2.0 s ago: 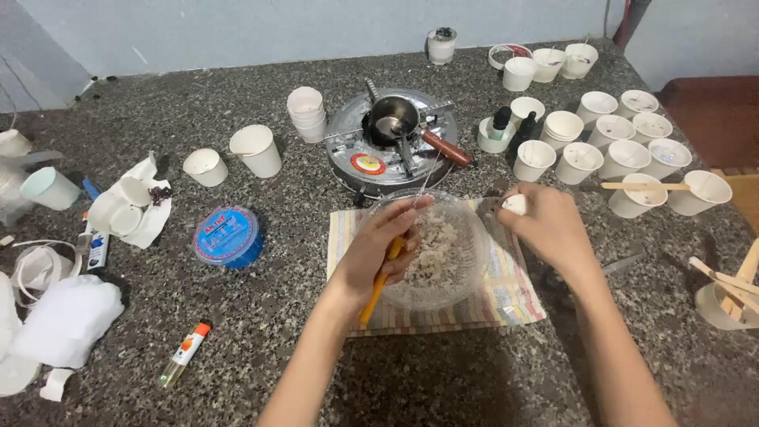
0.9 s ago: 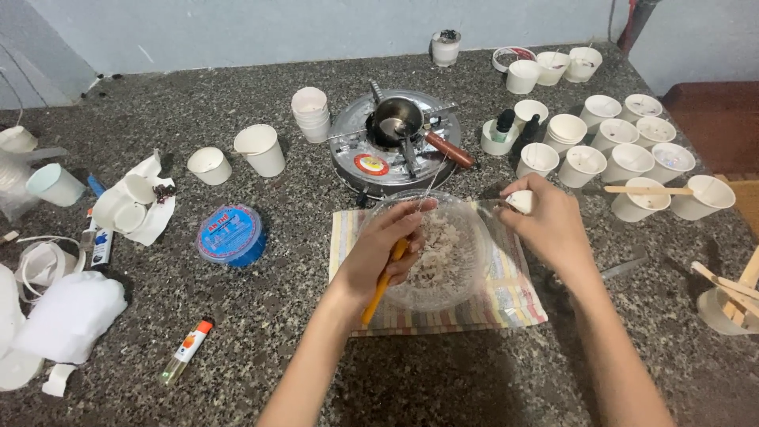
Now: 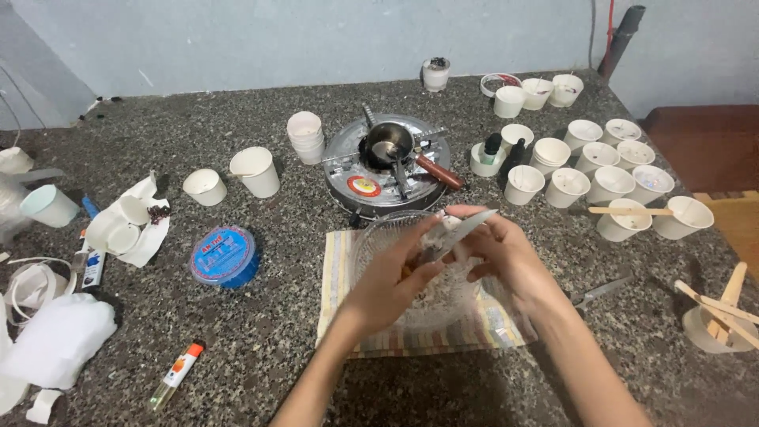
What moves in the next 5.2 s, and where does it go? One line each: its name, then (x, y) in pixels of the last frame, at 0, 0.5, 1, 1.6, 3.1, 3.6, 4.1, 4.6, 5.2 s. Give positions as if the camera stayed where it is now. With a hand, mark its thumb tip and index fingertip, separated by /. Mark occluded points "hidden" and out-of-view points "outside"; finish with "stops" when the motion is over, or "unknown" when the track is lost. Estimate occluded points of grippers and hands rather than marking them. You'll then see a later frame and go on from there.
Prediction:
yellow-handled knife: (425, 256) (420, 250) (418, 247) (423, 251) (425, 253) (424, 251) (417, 248) (401, 270) (404, 259)
left hand: (435, 268)/(439, 222) (431, 261)/(436, 221) (432, 255)/(436, 224) (434, 262)/(439, 225) (436, 263)/(441, 221) (430, 258)/(438, 234) (430, 251)/(428, 222) (417, 270)/(414, 231) (401, 255)/(415, 248)
right hand: (463, 237)/(450, 214) (456, 233)/(444, 221) (448, 238)/(442, 234) (458, 233)/(446, 222) (459, 236)/(447, 218) (455, 237)/(446, 230) (450, 234)/(444, 226) (450, 242)/(449, 220) (455, 235)/(444, 221)

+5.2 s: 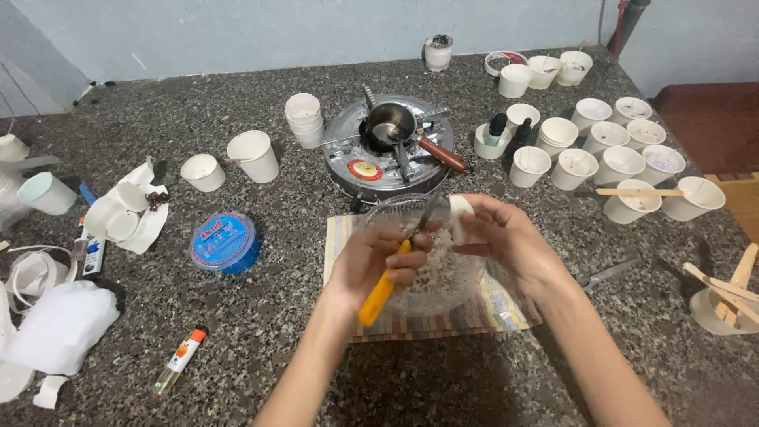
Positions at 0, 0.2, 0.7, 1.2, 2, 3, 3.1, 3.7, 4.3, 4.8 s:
yellow-handled knife: (407, 243) (410, 246) (404, 245) (412, 238) (434, 237) (434, 238) (435, 237) (430, 229) (437, 240) (433, 235)
left hand: (403, 239)/(417, 231) (411, 229)/(433, 228) (410, 214)/(441, 221) (413, 225)/(425, 208) (441, 244)/(440, 199) (443, 242)/(447, 201) (443, 241)/(446, 201) (431, 229)/(442, 207) (444, 243)/(447, 201) (439, 237)/(447, 203)
right hand: (458, 219)/(447, 204) (474, 211)/(448, 207) (475, 208)/(453, 202) (465, 207)/(449, 200) (476, 215)/(459, 213) (472, 214)/(464, 215) (474, 216)/(466, 215) (461, 213)/(456, 220) (473, 216)/(462, 211) (467, 215)/(457, 207)

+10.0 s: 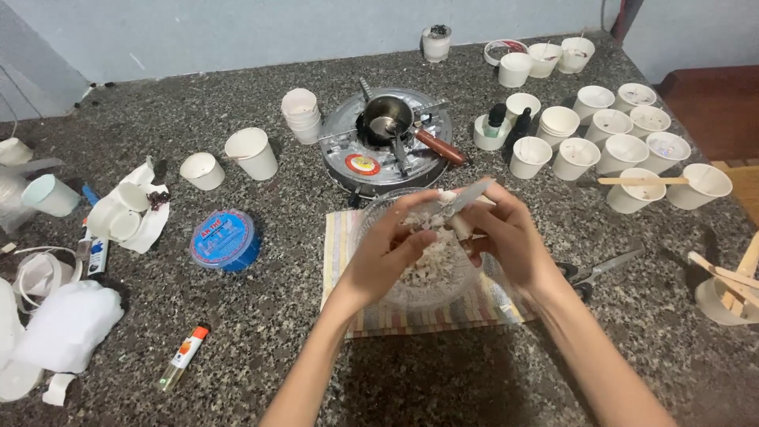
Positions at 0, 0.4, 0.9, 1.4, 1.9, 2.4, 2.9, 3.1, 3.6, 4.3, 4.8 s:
yellow-handled knife: (431, 225) (424, 218) (437, 234) (436, 231) (429, 222) (417, 228) (397, 237) (402, 236) (414, 227) (409, 225) (418, 226)
white wax piece: (458, 217) (453, 222) (456, 206) (456, 211) (455, 224) (450, 217) (433, 225) (439, 223) (441, 214) (438, 207) (444, 205)
left hand: (437, 234)/(438, 194) (426, 224)/(433, 201) (444, 248)/(441, 191) (440, 241)/(440, 196) (434, 227)/(439, 202) (423, 222)/(432, 203) (414, 218)/(410, 191) (417, 222)/(422, 203) (418, 227)/(428, 192) (412, 220)/(425, 189) (418, 227)/(432, 184)
right hand: (465, 209)/(448, 200) (457, 209)/(455, 211) (470, 207)/(455, 200) (471, 215)/(454, 202) (461, 209)/(452, 208) (455, 208)/(449, 210) (432, 236)/(431, 216) (432, 225)/(433, 210) (433, 209)/(434, 199) (434, 204)/(428, 194) (443, 198)/(442, 196)

